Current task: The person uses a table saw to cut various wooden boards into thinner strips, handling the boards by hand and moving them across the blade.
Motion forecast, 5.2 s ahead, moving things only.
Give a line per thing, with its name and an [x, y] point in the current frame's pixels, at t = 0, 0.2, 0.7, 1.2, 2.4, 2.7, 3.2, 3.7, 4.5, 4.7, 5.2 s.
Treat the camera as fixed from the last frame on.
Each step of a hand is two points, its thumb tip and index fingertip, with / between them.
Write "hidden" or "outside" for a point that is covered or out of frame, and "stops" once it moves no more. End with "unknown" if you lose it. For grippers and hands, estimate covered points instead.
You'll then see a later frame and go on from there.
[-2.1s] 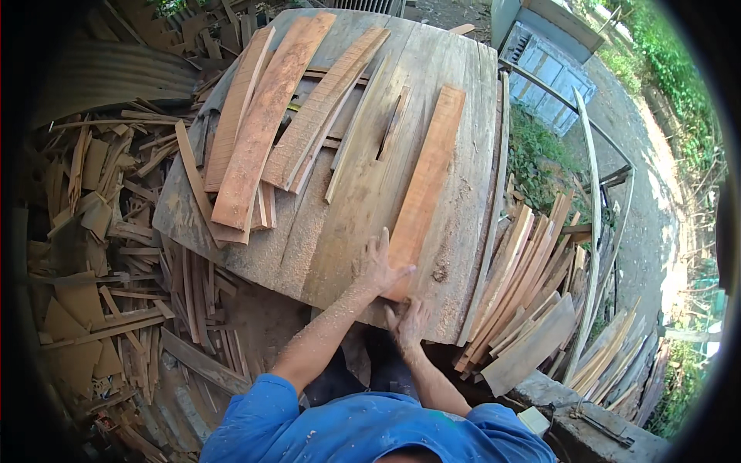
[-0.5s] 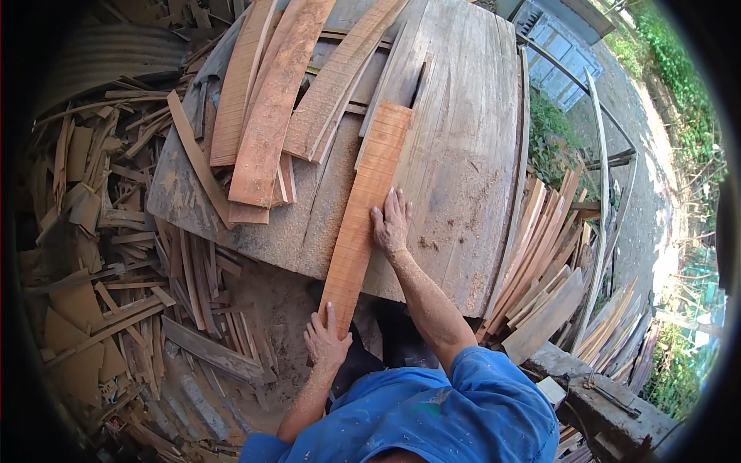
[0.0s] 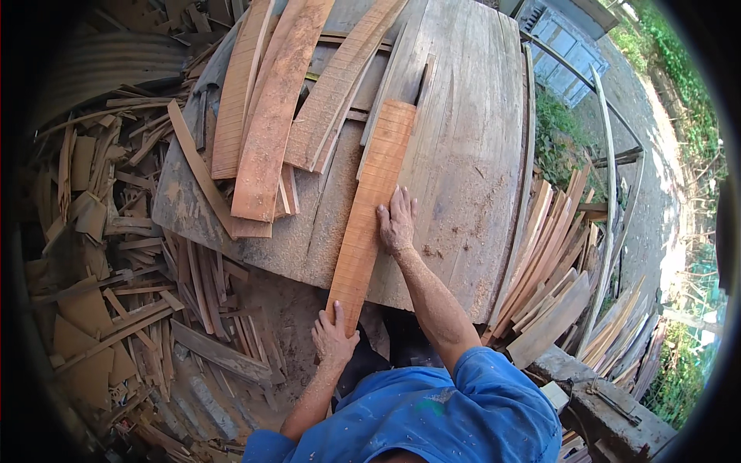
orange-brown sawn board: [370, 208] [370, 203] [374, 191] [380, 170] [397, 117] [396, 112] [401, 98] [408, 68] [422, 30] [424, 22] [432, 6]
left hand: [356, 335]/[335, 301] [357, 331]/[336, 296] [362, 312]/[351, 275] [370, 283]/[360, 242] [371, 220]/[379, 197] [366, 207]/[376, 188] [369, 201]/[382, 167] [376, 165]/[387, 131] unknown

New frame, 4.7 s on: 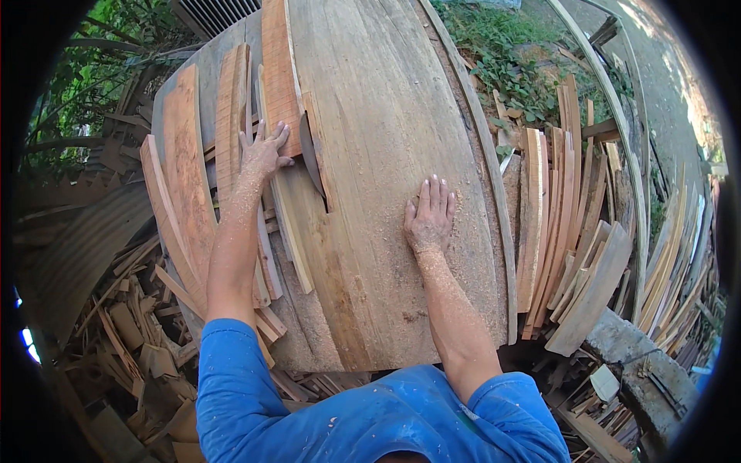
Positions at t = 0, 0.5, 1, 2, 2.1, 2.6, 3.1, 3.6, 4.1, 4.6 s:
orange-brown sawn board: [278, 58] [286, 22] [274, 18] [449, 188] [437, 218] [442, 294] [446, 294] [413, 379] outside outside
wide reddish mottled board: [185, 174] [185, 174] [185, 174] [185, 174] [185, 174] [185, 174] [185, 174] [185, 174] [224, 192] [209, 243]
left hand: [290, 165]/[287, 127] [296, 82]/[293, 55] [344, 42]/[317, 35] [431, 310]/[425, 287] [417, 343]/[410, 325] [407, 388]/[394, 371] [336, 383]/[329, 379] [246, 325]/[242, 309] [229, 320]/[246, 304] [208, 324]/[220, 311]
right hand: [412, 204]/[429, 181] [413, 213]/[430, 187] [408, 216]/[425, 189] [553, 368]/[555, 359] [582, 382]/[579, 372] [588, 353]/[575, 337] [452, 346]/[450, 329] [403, 356]/[409, 335] [283, 291]/[261, 276] [257, 334]/[268, 301]

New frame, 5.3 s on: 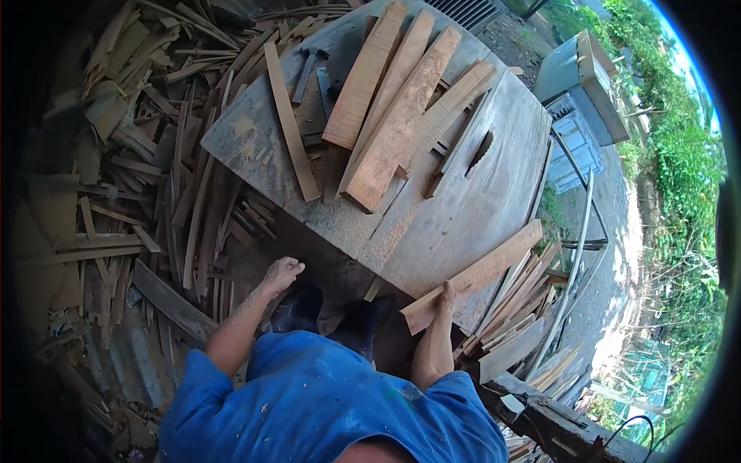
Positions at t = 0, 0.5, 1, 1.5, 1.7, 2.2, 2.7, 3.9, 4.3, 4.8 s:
orange-brown sawn board: [477, 274] [469, 214] [438, 102] [438, 106] [441, 111] [441, 132] [384, 221] [351, 443] outside outside
stack of brown sawn boards: [454, 102] [454, 102] [454, 102] [454, 102] [454, 102] [454, 102] [421, 186] [333, 355] [294, 409] [262, 461]
left hand: [303, 266]/[298, 266] [341, 188]/[311, 171] [368, 178]/[341, 165] [359, 177]/[340, 169] [367, 176]/[349, 168] [358, 165]/[341, 166] [357, 251]/[367, 258] [344, 425]/[315, 400] [298, 462]/[299, 449] outside
right hand: [445, 283]/[472, 289] [438, 238]/[462, 231] [429, 119]/[456, 122] [419, 140]/[417, 140] [419, 148]/[417, 143] [426, 172]/[435, 165] [354, 295]/[382, 275] [364, 311]/[341, 309] [301, 376]/[286, 375] unknown

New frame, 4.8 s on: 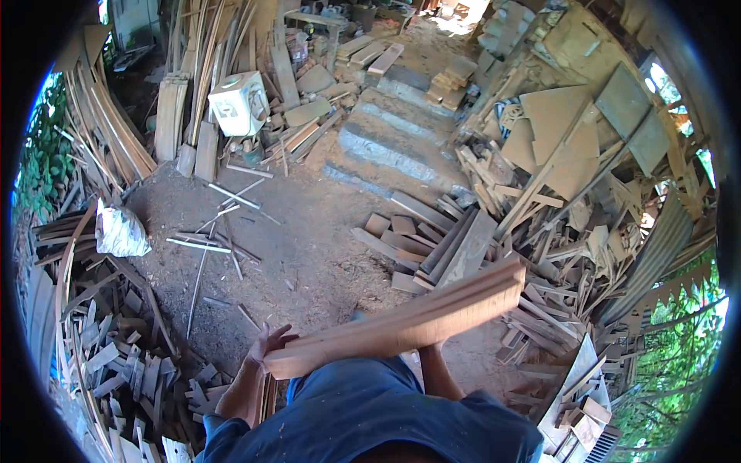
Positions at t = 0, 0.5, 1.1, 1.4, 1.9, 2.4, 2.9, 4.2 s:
orange-brown sawn board: [405, 333] [387, 231] [380, 134] [384, 108] [401, 66] [424, 32] [435, 27] outside
stack of brown sawn boards: [399, 311] [379, 216] [375, 132] [380, 106] [394, 67] [417, 31] [429, 28] outside
left hand: [263, 323]/[292, 328] [250, 260]/[268, 265] [279, 164]/[284, 167] [294, 126]/[302, 134] [341, 80]/[344, 90] [374, 49]/[377, 57] [374, 28]/[377, 35] outside

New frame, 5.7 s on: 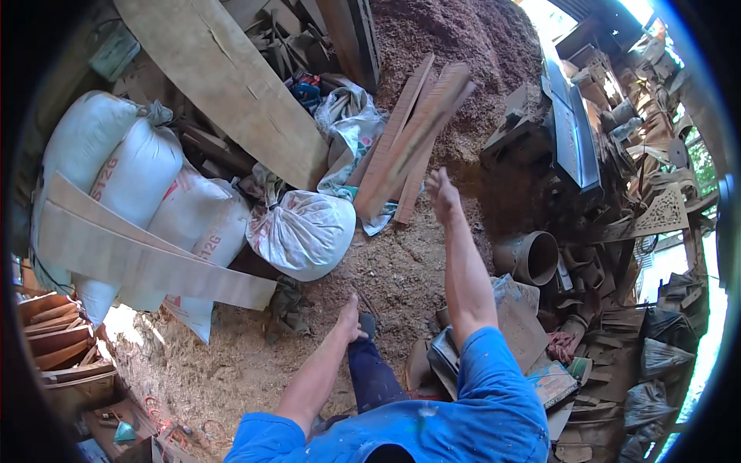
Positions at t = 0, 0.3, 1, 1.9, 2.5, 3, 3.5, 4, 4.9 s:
left hand: [349, 294]/[351, 306] [308, 342]/[305, 347] [304, 386]/[301, 381] outside outside outside outside outside outside
right hand: [443, 173]/[430, 180] [414, 328]/[412, 338] outside outside outside outside outside outside outside

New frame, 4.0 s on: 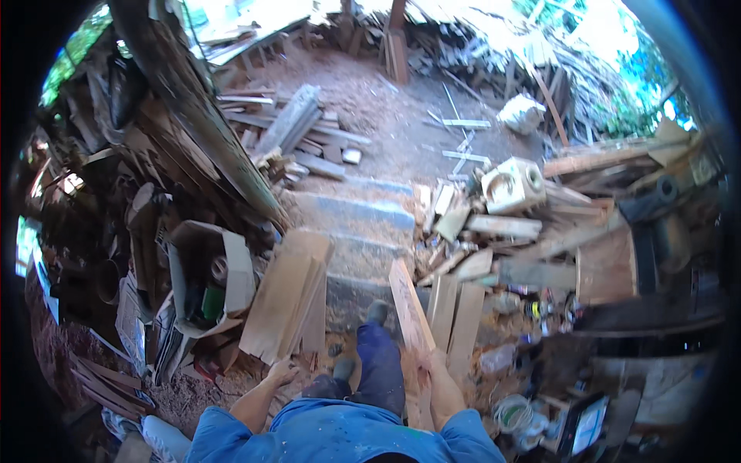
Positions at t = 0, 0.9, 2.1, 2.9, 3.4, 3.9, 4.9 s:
long pale plank with a dark stain: [415, 330] hidden [423, 164] [376, 84] [345, 52] [325, 38] [293, 34]
long pale pink plank: [423, 328] hidden [421, 137] [377, 58] [343, 28] [324, 18] [299, 17]
left hand: [294, 373]/[292, 372] [311, 240]/[309, 246] [374, 131]/[376, 136] [374, 73]/[383, 74] [341, 39]/[346, 39] [315, 24]/[316, 26] [307, 27]/[306, 33]
right hand: [412, 356]/[425, 355] [441, 290]/[452, 293] [444, 170]/[451, 173] [405, 69]/[404, 70] [365, 35]/[366, 35] [337, 18]/[336, 20] [302, 24]/[303, 22]

